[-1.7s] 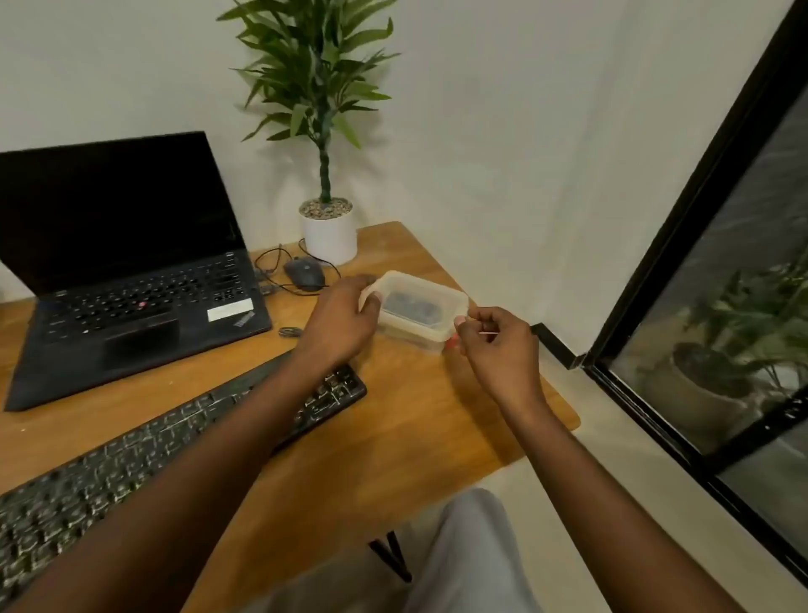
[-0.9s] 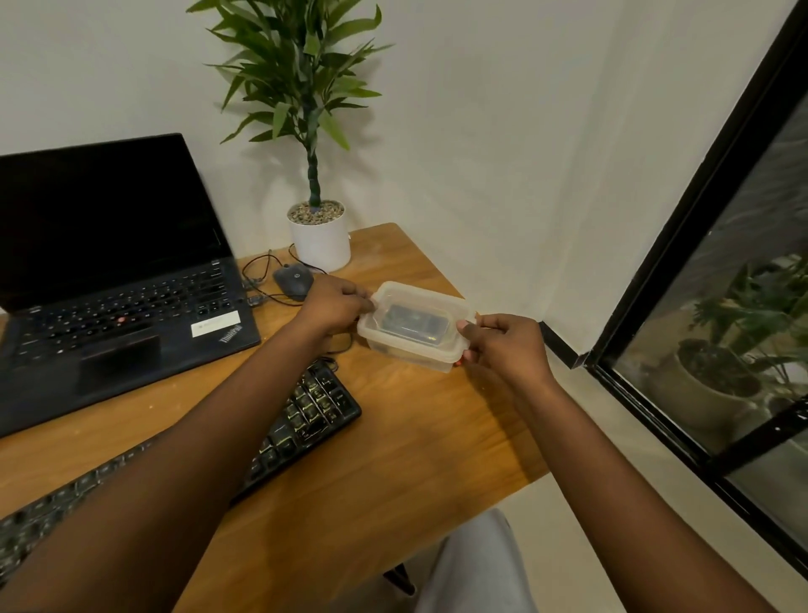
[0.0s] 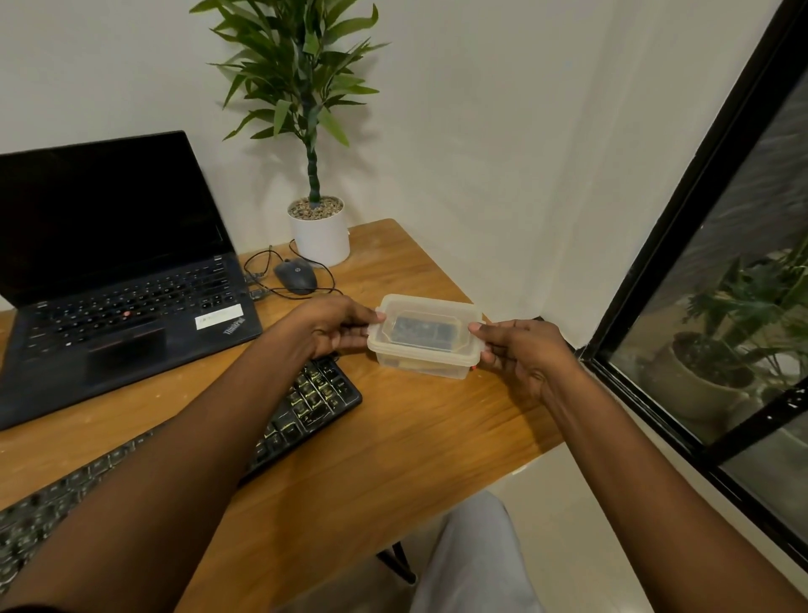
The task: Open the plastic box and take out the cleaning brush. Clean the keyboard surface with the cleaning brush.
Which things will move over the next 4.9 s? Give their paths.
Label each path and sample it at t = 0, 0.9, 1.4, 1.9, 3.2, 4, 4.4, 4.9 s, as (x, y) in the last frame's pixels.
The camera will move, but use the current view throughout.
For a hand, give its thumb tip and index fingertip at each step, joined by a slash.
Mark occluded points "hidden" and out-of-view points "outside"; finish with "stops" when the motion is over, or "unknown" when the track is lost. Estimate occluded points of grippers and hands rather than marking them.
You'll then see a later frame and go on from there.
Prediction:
clear plastic box: (425, 346) (445, 354) (439, 351) (427, 339) stops
clear plastic lid: (425, 329) (447, 333) (439, 315) (438, 444) (384, 480) stops
black cleaning brush: (423, 332) (423, 332) (423, 332) (423, 332) (376, 338) (265, 439) (257, 445) (248, 470)
left hand: (382, 327)/(379, 324) (443, 381)/(452, 299) (444, 368)/(449, 271) (440, 505)/(456, 384) (354, 372)/(333, 308) (275, 451)/(260, 380) (270, 461)/(249, 393) (274, 477)/(255, 408)
right hand: (471, 329)/(480, 336) (471, 327)/(480, 340) (494, 316)/(486, 336) (492, 327)/(488, 335) (386, 349)/(389, 306) (313, 398)/(301, 390) (295, 408)/(298, 399) (269, 438)/(299, 414)

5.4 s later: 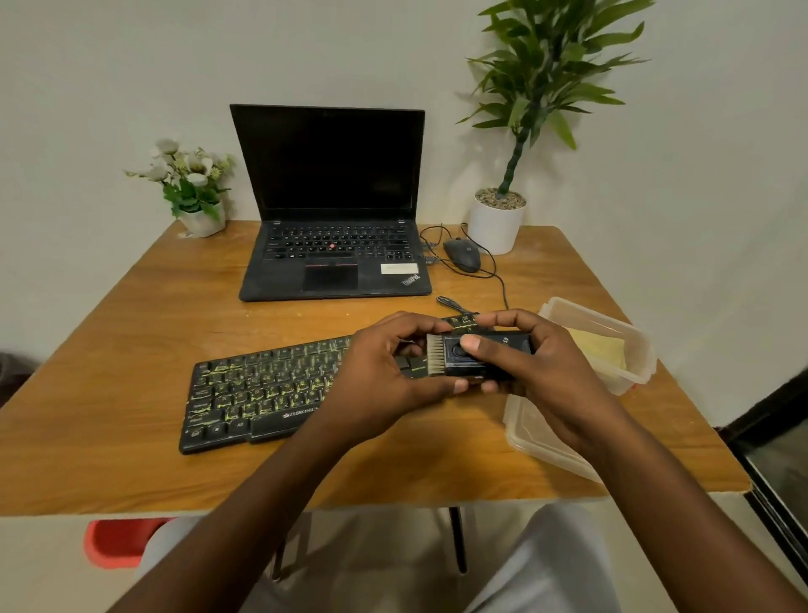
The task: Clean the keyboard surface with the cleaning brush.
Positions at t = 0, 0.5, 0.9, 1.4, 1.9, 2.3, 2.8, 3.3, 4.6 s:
black cleaning brush: (478, 355) (367, 332) (291, 330) (192, 336) (203, 332) (204, 333) (229, 309) (217, 320) (230, 332)
left hand: (460, 380)/(445, 327) (308, 396)/(277, 344) (163, 407)/(152, 386) (181, 415)/(187, 404) (175, 412)/(187, 407) stops
right hand: (472, 342)/(478, 321) (363, 333)/(372, 306) (283, 331)/(294, 309) (190, 355)/(191, 324) (207, 352)/(201, 324) (201, 358)/(200, 327) (232, 333)/(236, 298) (217, 341)/(218, 310) (240, 350)/(228, 326)

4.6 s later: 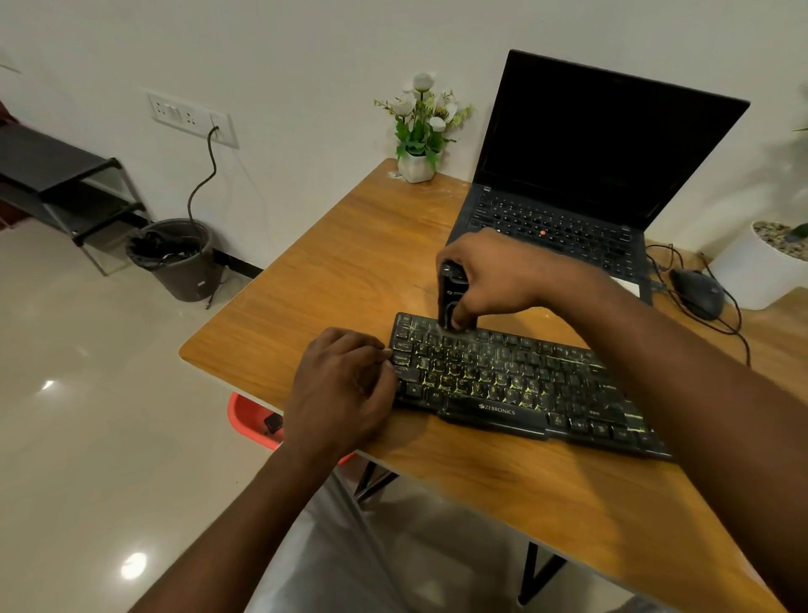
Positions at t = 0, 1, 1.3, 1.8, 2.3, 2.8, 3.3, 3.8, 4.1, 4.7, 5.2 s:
black cleaning brush: (452, 297) (400, 288) (474, 305) (414, 303) (426, 306) (444, 300) (436, 303) (428, 308) (393, 296) (440, 309) (444, 308)
right hand: (454, 319)/(450, 290) (396, 313)/(397, 281) (476, 332)/(473, 303) (413, 327)/(414, 294) (426, 332)/(425, 299) (445, 327)/(443, 294) (439, 326)/(437, 295) (431, 331)/(433, 299) (390, 321)/(394, 286) (441, 335)/(441, 303) (444, 332)/(444, 299)

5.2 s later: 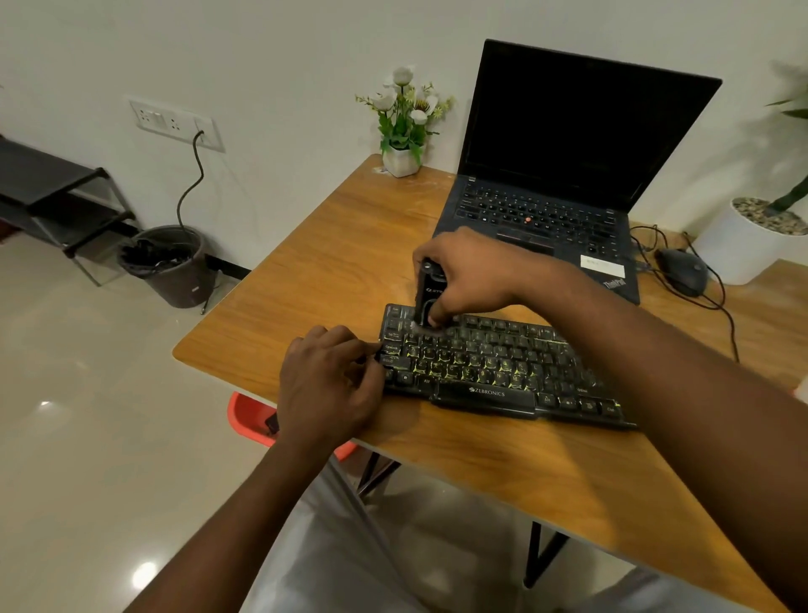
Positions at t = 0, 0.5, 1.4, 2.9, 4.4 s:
black cleaning brush: (431, 296) (396, 292) (436, 307) (406, 300) (353, 337)
left hand: (376, 354)/(379, 354) (375, 358)/(380, 355) (373, 382)/(368, 380) (367, 389)/(368, 377) (367, 413)/(372, 385)
right hand: (432, 320)/(430, 288) (393, 315)/(392, 284) (438, 337)/(434, 304) (407, 324)/(406, 291) (371, 353)/(349, 330)

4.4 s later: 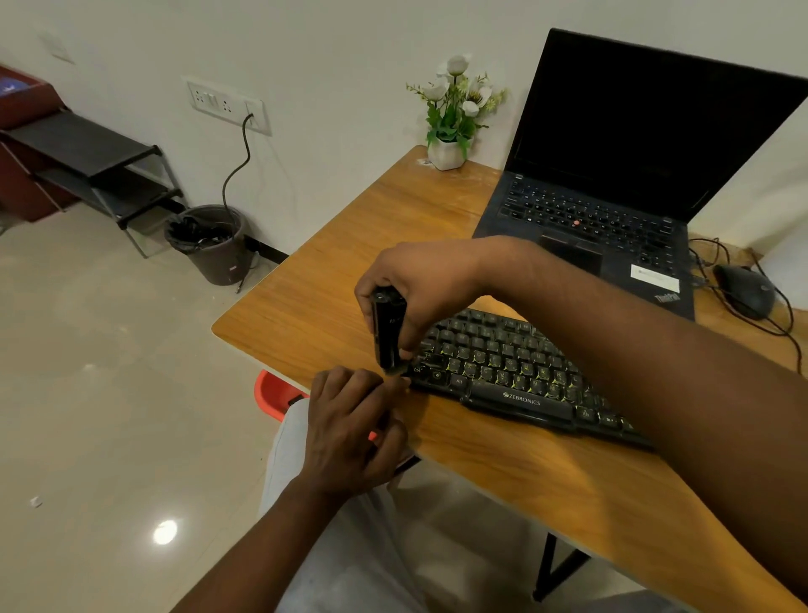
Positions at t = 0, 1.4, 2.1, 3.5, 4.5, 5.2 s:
black cleaning brush: (389, 329) (407, 289) (418, 302) (417, 313) (447, 309) (449, 291)
right hand: (406, 347)/(385, 321) (413, 315)/(409, 282) (421, 331)/(420, 295) (414, 342)/(419, 304) (447, 338)/(451, 302) (449, 314)/(453, 283)

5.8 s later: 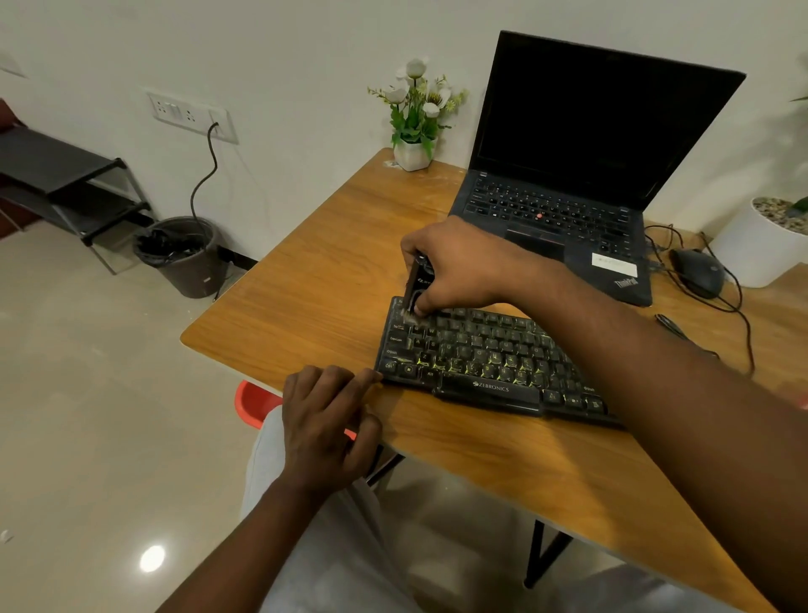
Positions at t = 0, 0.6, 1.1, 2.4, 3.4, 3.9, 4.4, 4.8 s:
black cleaning brush: (418, 286) (429, 297) (430, 307) (452, 334) (420, 325) (425, 329) (426, 307) (440, 306)
right hand: (416, 312)/(424, 279) (426, 323)/(426, 291) (425, 331)/(426, 297) (449, 359)/(449, 323) (419, 355)/(417, 318) (423, 357)/(421, 319) (418, 335)/(426, 298) (434, 335)/(440, 301)

